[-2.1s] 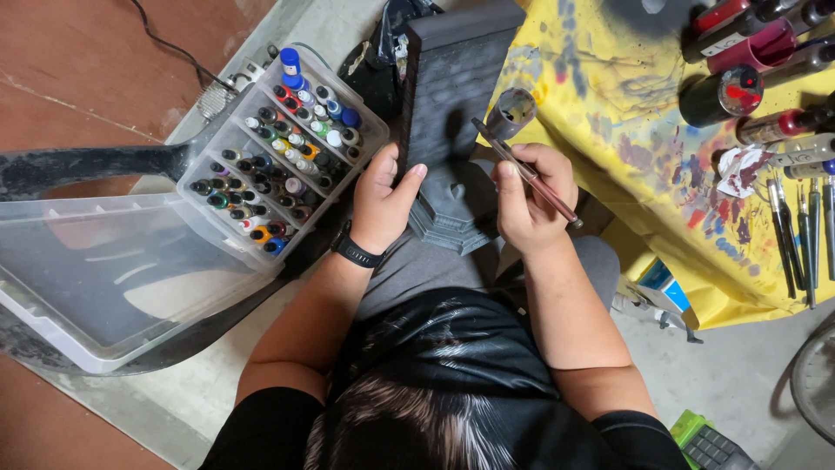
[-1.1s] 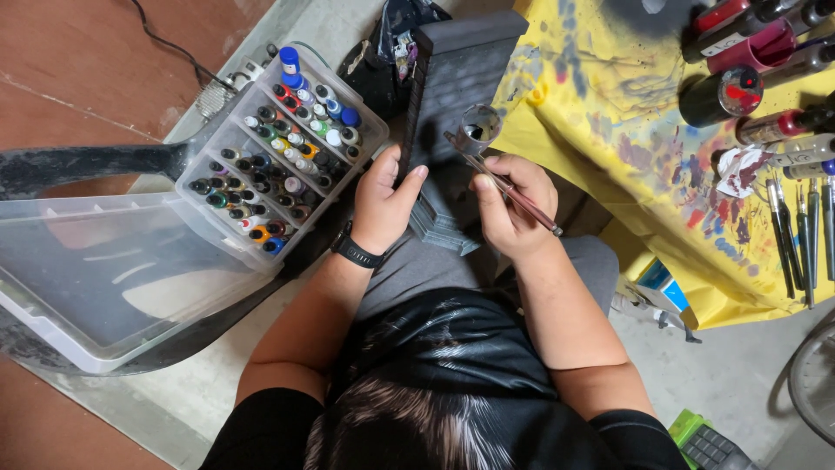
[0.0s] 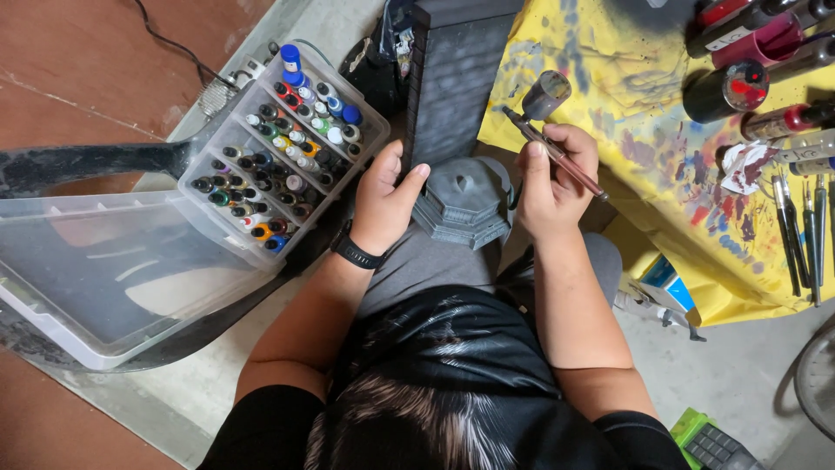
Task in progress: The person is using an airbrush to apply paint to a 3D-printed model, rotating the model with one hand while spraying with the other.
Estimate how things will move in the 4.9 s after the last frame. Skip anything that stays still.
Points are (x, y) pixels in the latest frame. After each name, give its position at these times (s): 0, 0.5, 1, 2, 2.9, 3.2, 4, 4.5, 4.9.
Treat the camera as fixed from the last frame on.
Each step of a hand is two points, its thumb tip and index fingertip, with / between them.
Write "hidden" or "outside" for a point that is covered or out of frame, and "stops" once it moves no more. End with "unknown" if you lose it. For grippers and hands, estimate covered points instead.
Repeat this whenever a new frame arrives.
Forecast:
red-handled airbrush with paint cup: (548, 146) (548, 144) (539, 151) (519, 161) (501, 169) (519, 163) (537, 150) (531, 151) (524, 156)
right hand: (536, 141)/(545, 128) (537, 140)/(547, 129) (526, 148)/(536, 136) (508, 159)/(518, 147) (488, 171)/(499, 158) (508, 160)/(517, 143) (525, 147)/(533, 133) (521, 150)/(529, 139) (514, 155)/(523, 144)

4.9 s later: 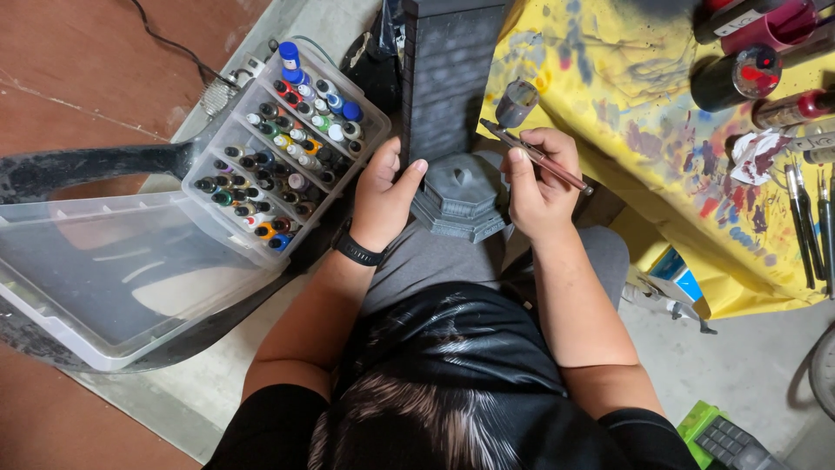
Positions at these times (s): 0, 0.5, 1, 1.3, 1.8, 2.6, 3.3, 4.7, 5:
gray 3D-printed brick wall model with pedestal: (449, 119) (452, 121) (454, 124) (456, 126) (452, 127) (437, 94) (441, 98) (450, 100) (451, 103)
red-handled airbrush with paint cup: (526, 150) (517, 155) (510, 162) (504, 165) (491, 171) (540, 130) (538, 130) (521, 142) (517, 143)
left hand: (426, 159)/(419, 135) (425, 160)/(422, 137) (425, 161)/(422, 139) (425, 163)/(422, 142) (422, 161)/(419, 138) (415, 147)/(413, 117) (420, 151)/(417, 117) (422, 156)/(420, 122) (423, 157)/(422, 123)
right hand: (515, 149)/(524, 138) (508, 154)/(516, 142) (499, 161)/(507, 148) (491, 164)/(499, 152) (480, 168)/(488, 152) (528, 129)/(533, 110) (527, 129)/(536, 115) (510, 140)/(515, 126) (506, 144)/(511, 129)

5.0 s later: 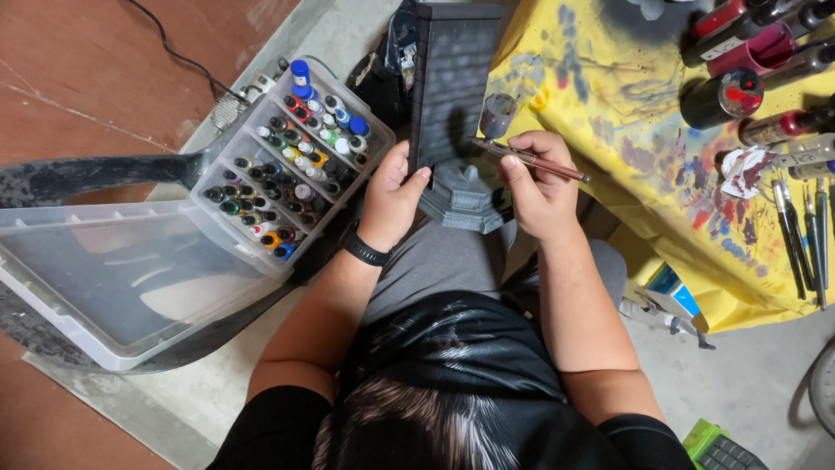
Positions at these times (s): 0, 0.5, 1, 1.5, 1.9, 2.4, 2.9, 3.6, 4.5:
red-handled airbrush with paint cup: (518, 155) (510, 161) (528, 156) (518, 160) (549, 155) (553, 132) (545, 131) (544, 135) (551, 131)
right hand: (507, 155)/(512, 142) (500, 163)/(504, 148) (520, 158)/(523, 141) (511, 161)/(517, 147) (538, 154)/(547, 134) (543, 131)/(550, 113) (534, 129)/(540, 115) (531, 132)/(538, 118) (538, 128)/(547, 111)

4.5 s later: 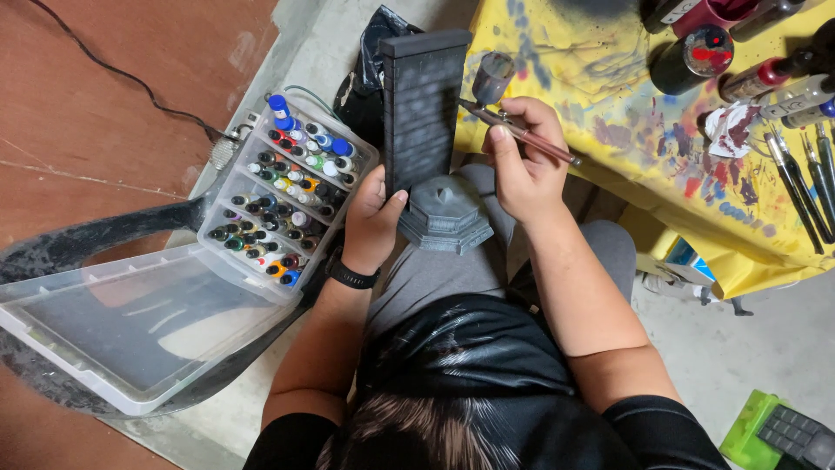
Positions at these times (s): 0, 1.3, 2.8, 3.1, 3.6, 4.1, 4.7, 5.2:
red-handled airbrush with paint cup: (509, 127) (495, 137) (505, 134) (517, 135) (521, 129) (533, 123) stops
left hand: (402, 186)/(397, 154) (408, 189)/(405, 157) (406, 190)/(405, 158) (405, 189)/(403, 157) (406, 189)/(404, 157) (408, 193)/(414, 166) (409, 193)/(416, 169) (406, 191)/(410, 163)
right hand: (496, 126)/(501, 108) (483, 137)/(488, 121) (493, 134)/(500, 119) (502, 132)/(510, 115) (513, 127)/(519, 113) (522, 123)/(529, 105) stops

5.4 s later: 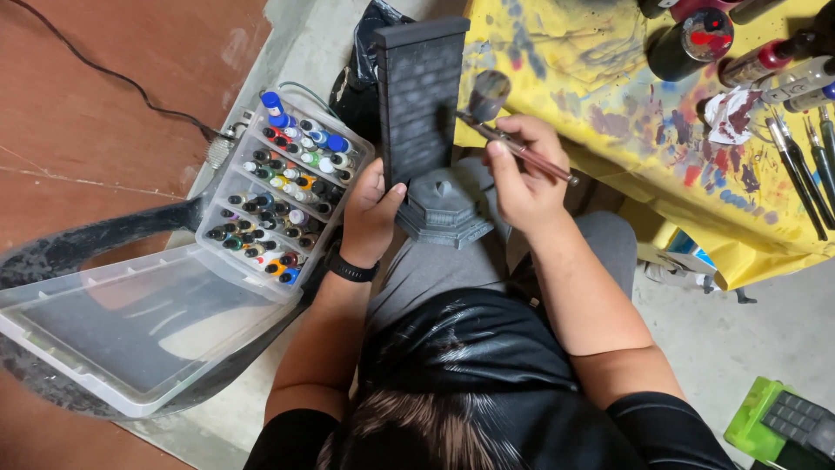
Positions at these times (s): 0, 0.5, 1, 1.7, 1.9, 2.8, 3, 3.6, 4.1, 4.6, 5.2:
gray 3D-printed brick wall model with pedestal: (424, 131) (427, 131) (425, 130) (426, 130) (426, 130) (400, 106) stops
red-handled airbrush with paint cup: (506, 141) (496, 149) (493, 148) (487, 161) (487, 161) (511, 150) (506, 143) (496, 146) (480, 162) (488, 162) (491, 158)
left hand: (402, 179)/(398, 147) (404, 181)/(401, 148) (403, 179)/(402, 146) (401, 179)/(399, 146) (401, 179)/(399, 147) (383, 154)/(377, 123) (387, 152)/(379, 118) stops
right hand: (495, 139)/(501, 123) (482, 147)/(489, 133) (481, 147)/(487, 133) (473, 160)/(477, 146) (472, 162)/(476, 148) (501, 147)/(507, 128) (495, 143)/(499, 126) (483, 145)/(487, 129) (466, 160)/(470, 146) (475, 157)/(478, 141) (477, 154)/(483, 143)

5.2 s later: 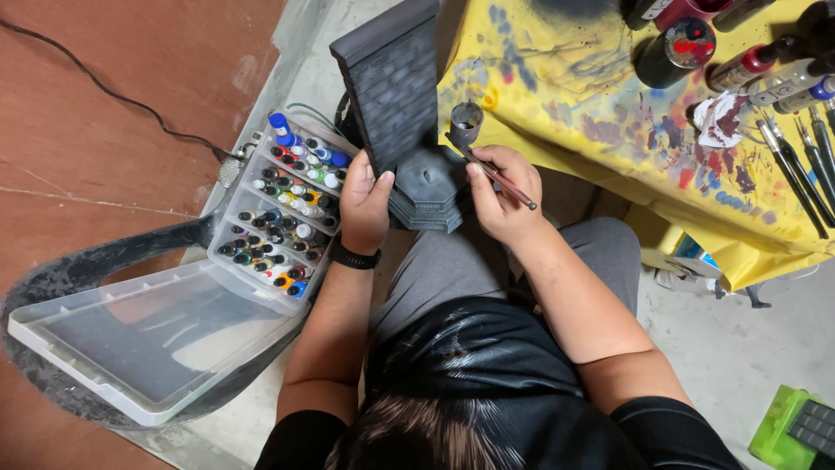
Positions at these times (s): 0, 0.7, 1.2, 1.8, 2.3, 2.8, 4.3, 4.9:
red-handled airbrush with paint cup: (485, 167) (462, 187) (461, 187) (475, 176) (495, 167) (481, 151) (473, 160) (490, 145)
right hand: (472, 164)/(477, 153) (450, 185)/(451, 170) (449, 186)/(451, 175) (464, 172)/(468, 160) (479, 164)/(485, 147) (465, 149)/(473, 134) (459, 156)/(466, 139) (478, 143)/(484, 127)

